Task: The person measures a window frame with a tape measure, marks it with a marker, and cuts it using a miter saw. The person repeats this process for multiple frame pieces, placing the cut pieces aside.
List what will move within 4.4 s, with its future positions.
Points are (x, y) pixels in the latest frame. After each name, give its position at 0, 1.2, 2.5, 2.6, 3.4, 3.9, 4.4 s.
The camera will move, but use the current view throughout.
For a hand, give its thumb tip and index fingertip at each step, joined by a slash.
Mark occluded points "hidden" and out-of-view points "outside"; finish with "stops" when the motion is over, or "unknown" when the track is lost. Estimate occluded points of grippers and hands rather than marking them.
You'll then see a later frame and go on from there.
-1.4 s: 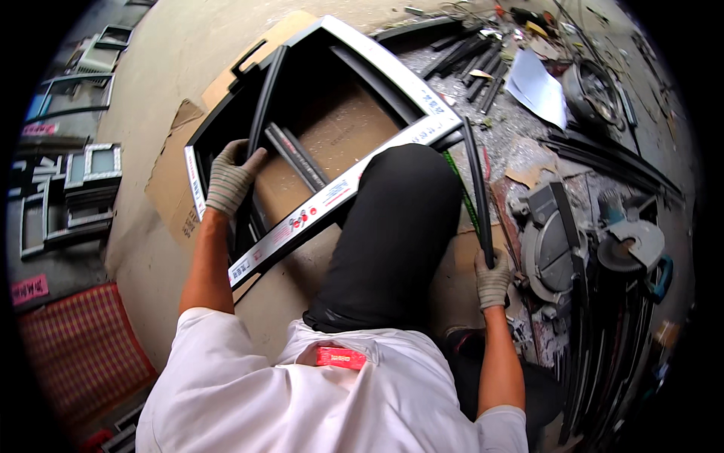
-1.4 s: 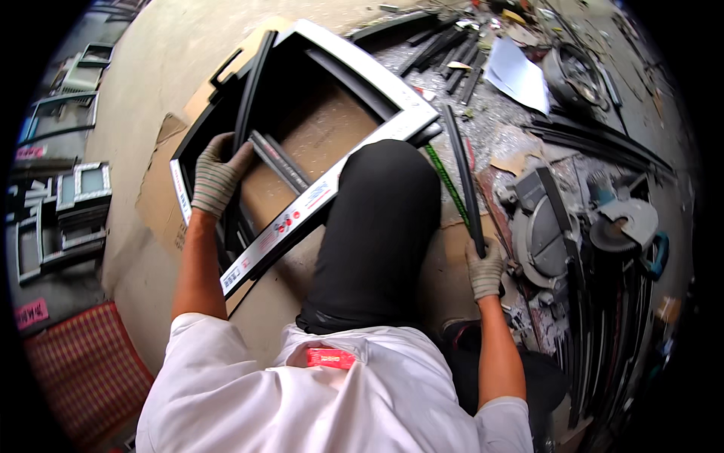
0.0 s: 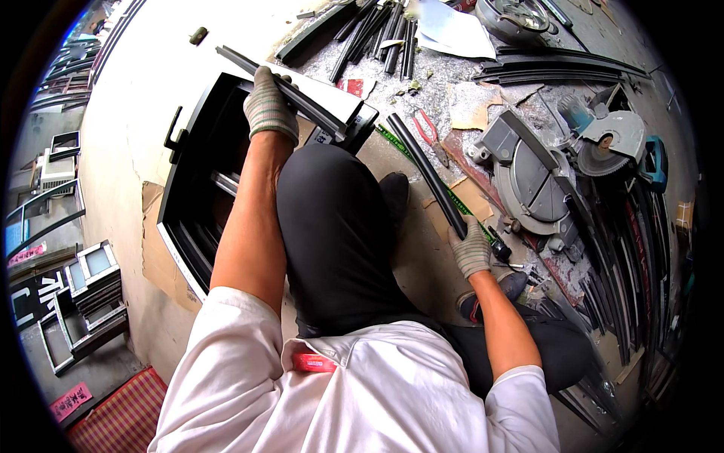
black profile strip: (285, 91) (459, 67) (512, 67) (513, 63) outside (264, 109) (269, 104)
black profile strip: (430, 176) (548, 118) (498, 185) (499, 185) (517, 136) (478, 138) (476, 150)
left hand: (263, 65)/(280, 74) (491, 97)/(483, 59) (542, 110)/(525, 107) (544, 108)/(527, 106) outside (251, 95)/(270, 100) (259, 90)/(273, 98)
right hand: (451, 228)/(464, 218) (566, 192)/(573, 175) (523, 158)/(505, 158) (521, 154)/(505, 158) (504, 183)/(506, 190) (479, 196)/(480, 193) (475, 203)/(477, 188)

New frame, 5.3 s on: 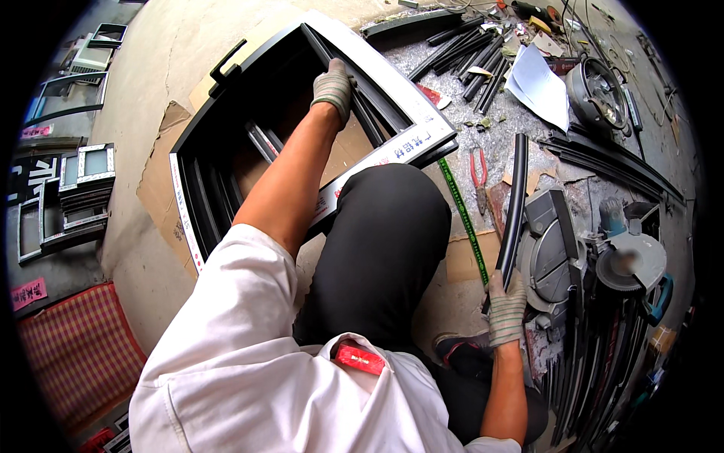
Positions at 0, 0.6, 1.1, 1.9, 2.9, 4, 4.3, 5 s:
black profile strip: (344, 82) (344, 77) (310, 93) (565, 142) (540, 217) (541, 196) (544, 205) (539, 196)
black profile strip: (512, 221) (487, 211) (448, 233) (474, 246) stops
miter saw with blue handle: (602, 260) (602, 260) (602, 260) (602, 260) (602, 260) (602, 284) stops
left hand: (338, 59)/(350, 73) (341, 56)/(357, 71) (308, 55)/(324, 71) (573, 80)/(559, 98) (539, 215)/(527, 193) (544, 197)/(536, 182) (547, 207)/(540, 193) (541, 197)/(534, 181)
right hand: (496, 273)/(497, 271) (480, 280)/(494, 268) (453, 290)/(465, 283) (550, 239)/(559, 224) (561, 278)/(549, 279) unknown

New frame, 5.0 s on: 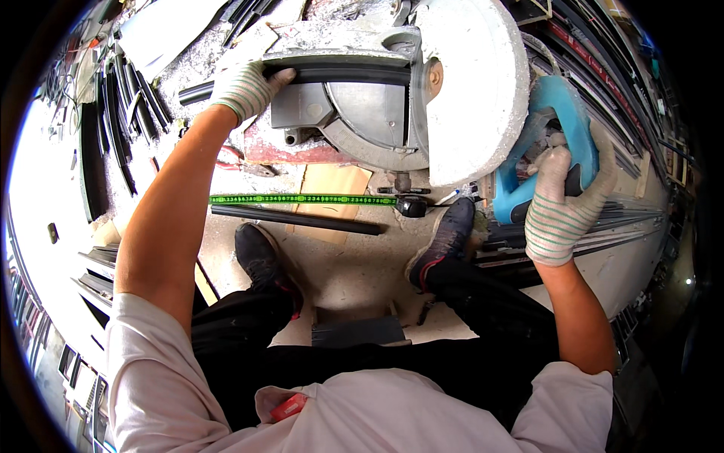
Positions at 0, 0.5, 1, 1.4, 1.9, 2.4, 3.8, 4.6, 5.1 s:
right hand: (557, 147)/(591, 124) (559, 148)/(591, 125) (574, 125)/(604, 105) (576, 124)/(607, 105) (576, 126)/(602, 107) (582, 116)/(603, 95) (567, 137)/(599, 117) (566, 138)/(600, 119) (559, 144)/(592, 122)

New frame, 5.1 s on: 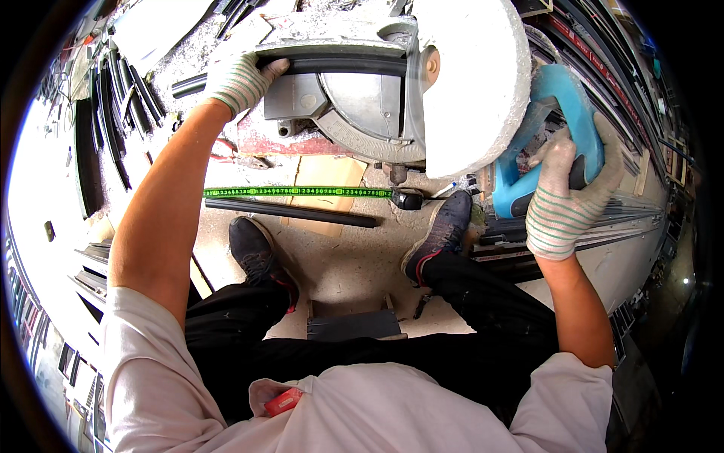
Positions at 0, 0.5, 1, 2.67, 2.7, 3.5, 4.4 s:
black profile strip: (286, 65) (286, 64) (286, 64) (231, 89) (218, 94) (159, 234) (49, 256)
miter saw with blue handle: (447, 83) (444, 85) (442, 87) (468, 62) (465, 58) (452, 20) (283, 425)
left hand: (288, 62)/(267, 63) (288, 63)/(265, 63) (286, 63)/(269, 62) (221, 97)/(197, 95) (207, 104)/(184, 100) (117, 288)/(108, 250) unknown
right hand: (560, 137)/(594, 116) (553, 142)/(590, 122) (545, 150)/(585, 131) unknown

